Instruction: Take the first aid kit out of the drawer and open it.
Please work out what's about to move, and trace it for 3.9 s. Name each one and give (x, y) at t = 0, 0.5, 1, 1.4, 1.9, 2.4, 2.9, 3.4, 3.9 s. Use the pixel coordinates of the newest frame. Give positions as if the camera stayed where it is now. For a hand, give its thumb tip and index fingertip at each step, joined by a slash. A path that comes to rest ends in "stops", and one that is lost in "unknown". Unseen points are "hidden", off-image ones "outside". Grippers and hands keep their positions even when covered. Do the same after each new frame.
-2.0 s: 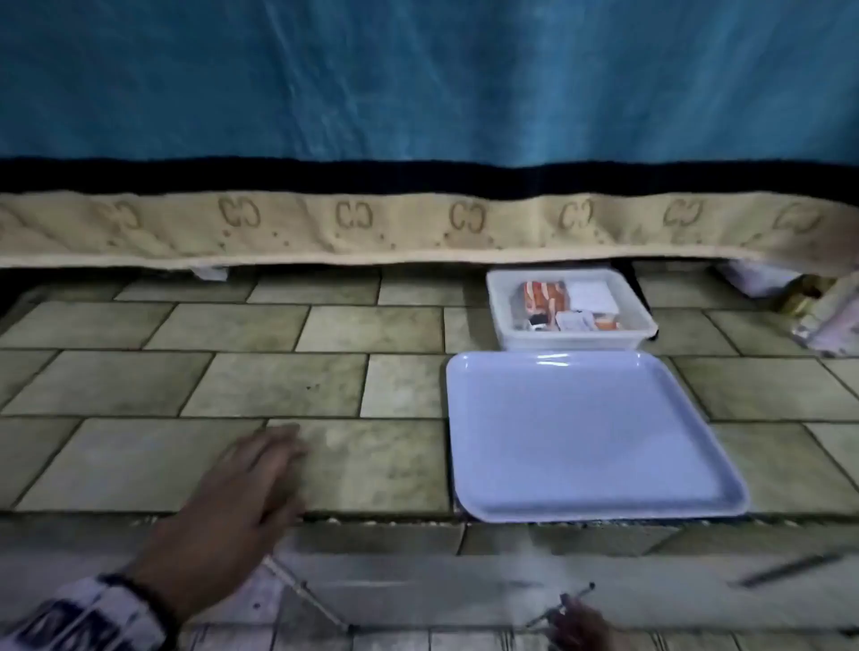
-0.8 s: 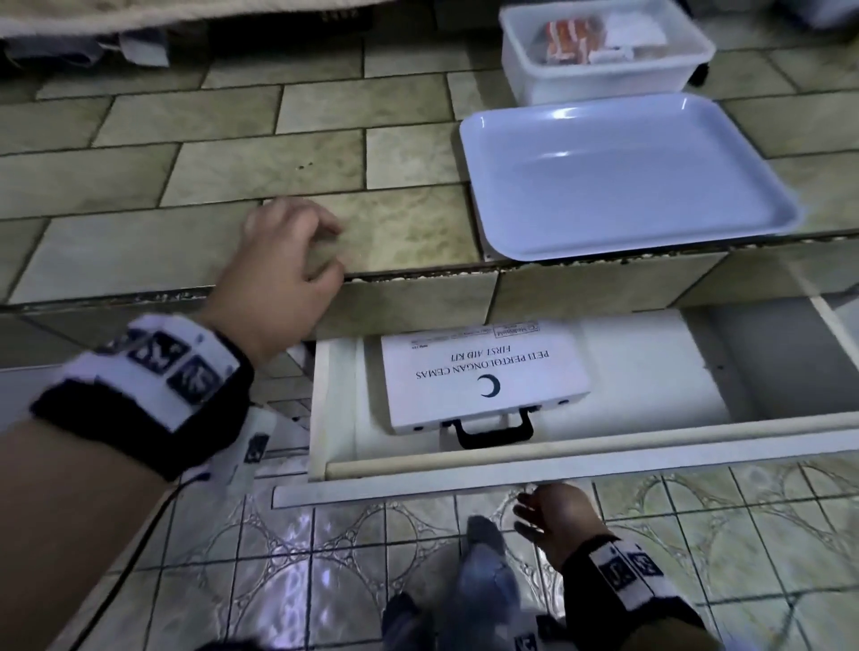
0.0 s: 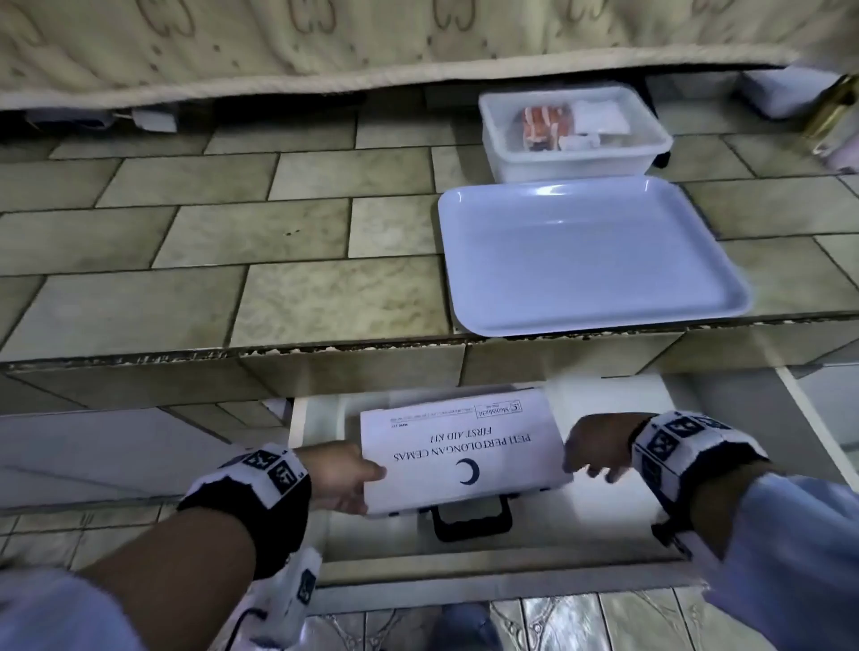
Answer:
white wooden drawer: (564, 497) (564, 497) (564, 497) (564, 497) (553, 492) (559, 416) (520, 371) hidden hidden
white first aid kit case: (464, 459) (463, 476) (259, 312) (246, 211) (246, 218) (246, 218) (246, 218) (276, 170) (309, 146)
left hand: (381, 472)/(382, 476) (338, 459)/(307, 506) outside/(8, 327) (87, 231)/(84, 233) outside/(340, 588) (328, 425)/(324, 430) (134, 288)/(144, 304) (174, 191)/(183, 206) (216, 156)/(228, 180)
right hand: (563, 471)/(579, 474) (551, 438)/(608, 461) (395, 263)/(456, 302) (354, 220)/(371, 191) outside/(619, 611) (547, 474)/(569, 462) (370, 226)/(362, 237) (366, 162)/(360, 183) (383, 121)/(388, 172)

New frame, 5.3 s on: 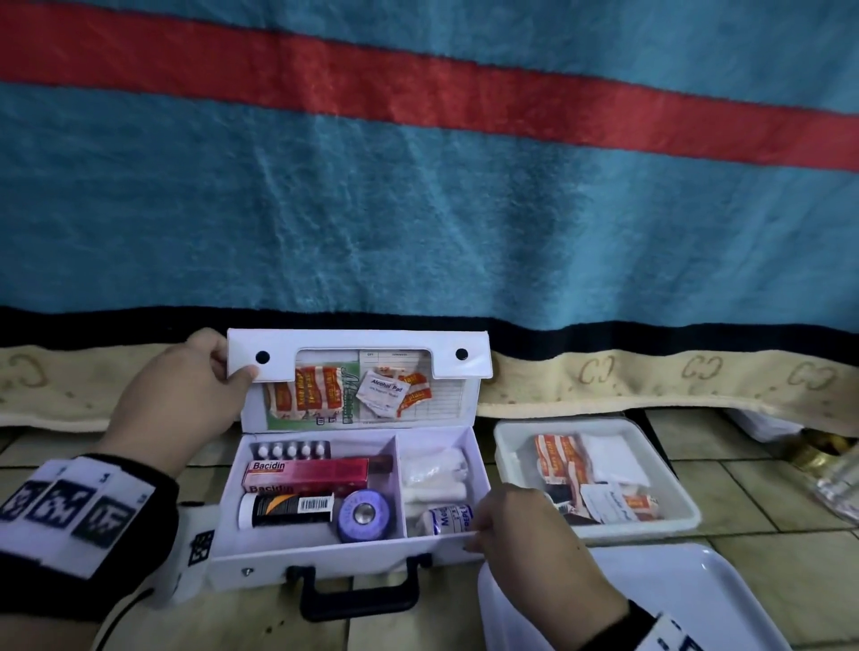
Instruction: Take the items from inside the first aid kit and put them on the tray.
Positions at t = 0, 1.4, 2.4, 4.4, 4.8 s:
clear plastic lid: (595, 474) (587, 411) (829, 447) hidden hidden
white plastic tub of plasters: (595, 481) (591, 485) (640, 491) (585, 481) (585, 481)
left hand: (253, 367)/(232, 367) (548, 555)/(557, 522) (607, 536)/(616, 506) (209, 567)/(204, 532) outside/(184, 561)
right hand: (468, 534)/(484, 552) (607, 426)/(648, 455) outside outside (417, 524)/(414, 512)

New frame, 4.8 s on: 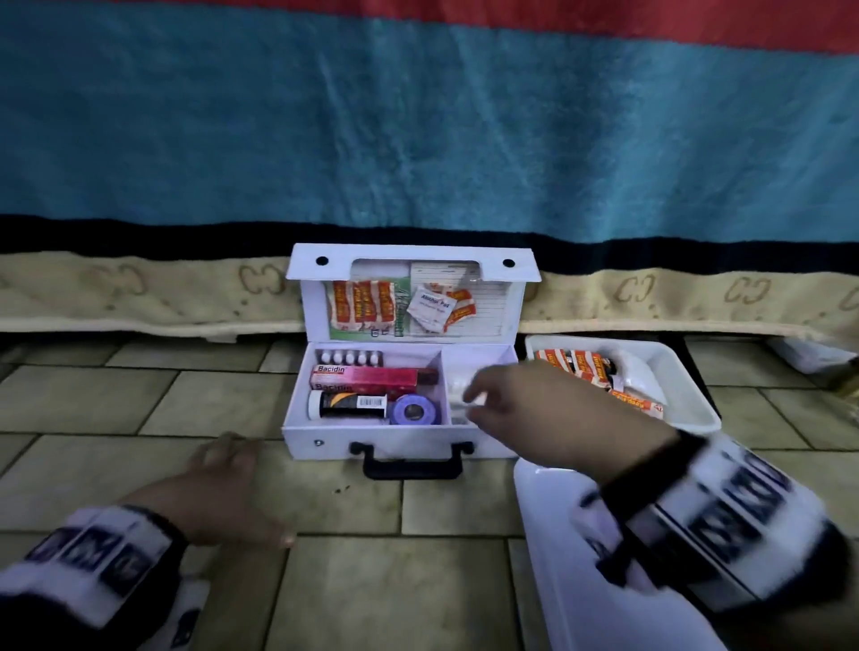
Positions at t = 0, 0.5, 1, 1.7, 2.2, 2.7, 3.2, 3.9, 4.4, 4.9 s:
blue tape roll: (413, 411) (401, 411) (556, 480) hidden hidden (562, 492) stops
black tube with white cap: (349, 404) (349, 404) (349, 404) (340, 409) (368, 393) (597, 552) (568, 571) (566, 582) stops
pink Bacidin box: (364, 377) (364, 377) (364, 377) (364, 377) (364, 377) (364, 377) (364, 377) (357, 386) (430, 381) (716, 507)
left hand: (304, 554)/(263, 441) (312, 550)/(264, 432) (315, 546)/(271, 428) (315, 557)/(277, 434) (310, 553)/(275, 430) (316, 557)/(281, 431) (319, 557)/(279, 432) (317, 563)/(280, 434) (324, 589)/(308, 509) (417, 630)/(470, 511)
right hand: (462, 402)/(458, 398) (406, 401)/(412, 404) (551, 492)/(563, 489) (325, 430)/(369, 433) (368, 389)/(376, 411) (618, 585)/(577, 568) outside/(519, 600) (375, 410)/(405, 397) (467, 376)/(468, 373) (771, 525)/(782, 541)

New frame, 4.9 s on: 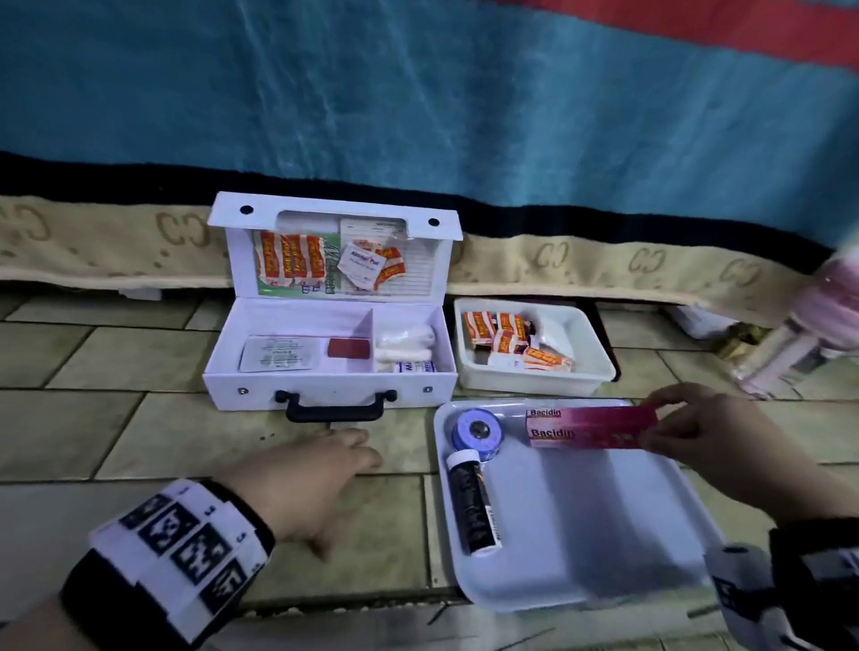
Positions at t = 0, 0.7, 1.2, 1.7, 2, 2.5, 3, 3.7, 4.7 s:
pink Bacidin box: (591, 427) (576, 415) stops
blister pack of white pills: (279, 354) (279, 354) (273, 344) (267, 334) (338, 305) (567, 459) (531, 491) stops
small red-backed metal clip pack: (349, 348) (349, 348) (349, 348) (349, 348) (349, 348) (349, 348) (349, 348) hidden (484, 416)
left hand: (335, 552)/(392, 451) (285, 560)/(344, 442) (249, 549)/(312, 429) (246, 554)/(308, 438) (247, 551)/(312, 431) (295, 528)/(326, 435) (307, 400)/(293, 379) (244, 378)/(255, 372) (243, 379)/(251, 369)
right hand: (640, 447)/(643, 456) (496, 413)/(485, 397) unknown

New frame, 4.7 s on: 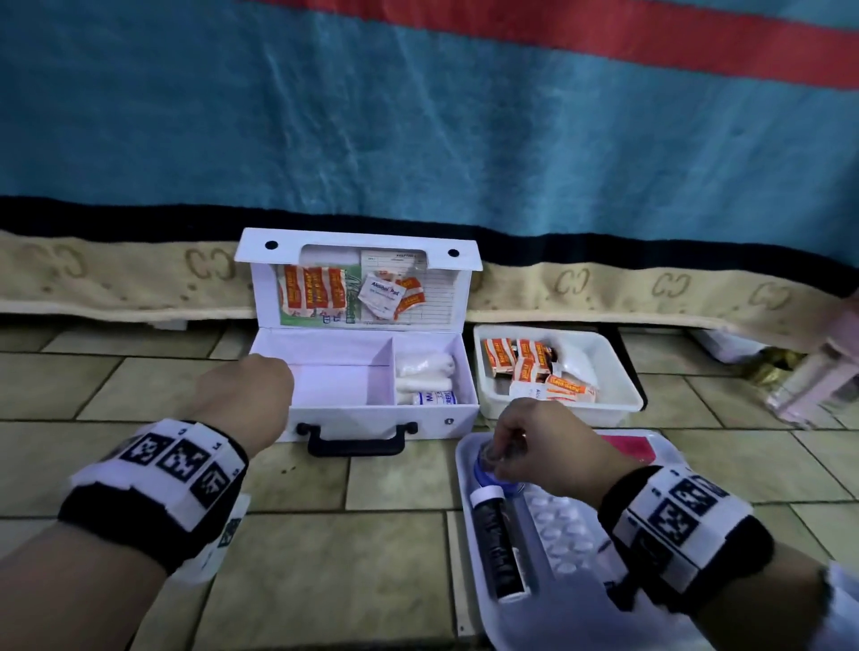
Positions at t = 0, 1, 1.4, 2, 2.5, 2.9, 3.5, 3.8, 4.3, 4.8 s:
bandage roll with blue label: (429, 397) (424, 399) (428, 396) (428, 387) (637, 379) (688, 455) hidden hidden hidden (672, 458)
plastic-wrapped white cotton roll: (425, 365) (425, 365) (425, 365) (425, 365) (425, 365) (425, 365) (425, 365) (415, 372) (528, 333) (730, 520)
left hand: (265, 411)/(273, 400) (263, 412)/(271, 400) (260, 413)/(269, 406) (265, 411)/(271, 404) (456, 416)/(450, 415) (450, 406)/(457, 401) (389, 393)/(388, 391) (388, 399)/(374, 413) (392, 403)/(390, 409) (389, 418)/(419, 417)
right hand: (497, 465)/(494, 460) (427, 395)/(418, 392) (442, 389)/(434, 380) (439, 391)/(440, 379) (620, 400)/(640, 381) (680, 465)/(703, 469) (532, 365)/(534, 355) (433, 370)/(425, 368) (514, 351)/(552, 352) (723, 541)/(758, 525)

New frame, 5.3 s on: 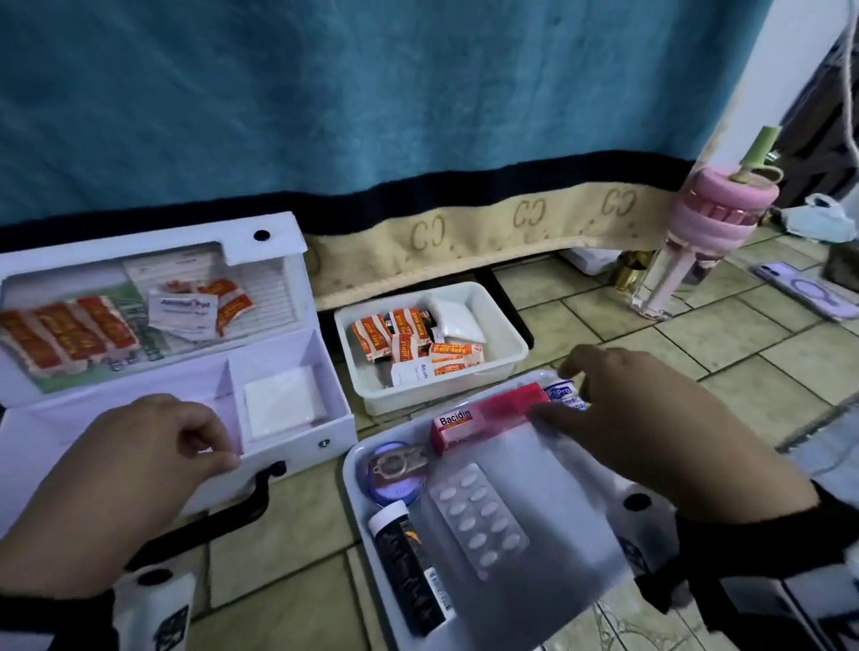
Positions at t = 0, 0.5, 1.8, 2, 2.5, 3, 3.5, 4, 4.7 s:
white first aid kit case: (161, 389) (161, 389) (161, 389) (161, 389) (161, 389) (161, 389) (161, 389) (161, 389) (183, 390)
white square gauze pad: (283, 401) (263, 410) (532, 449) (512, 445) (505, 455) (496, 469) (480, 491) (480, 491) hidden
small white gauze roll: hidden hidden hidden hidden hidden (264, 393) (499, 413) hidden hidden
left hand: (235, 476)/(226, 477) (235, 467)/(214, 475) (276, 441)/(291, 451) (282, 437)/(290, 447) (245, 455)/(255, 458) (248, 447)/(256, 454) (239, 455)/(255, 464) (253, 443)/(262, 449) (154, 339)/(101, 244)
right hand: (517, 403)/(555, 376) (277, 400)/(276, 393) (542, 460)/(541, 450) (503, 458)/(506, 445) (287, 414)/(277, 403) (275, 393)/(273, 376) (492, 428)/(507, 410) (444, 440)/(456, 427) (212, 249)/(177, 238)

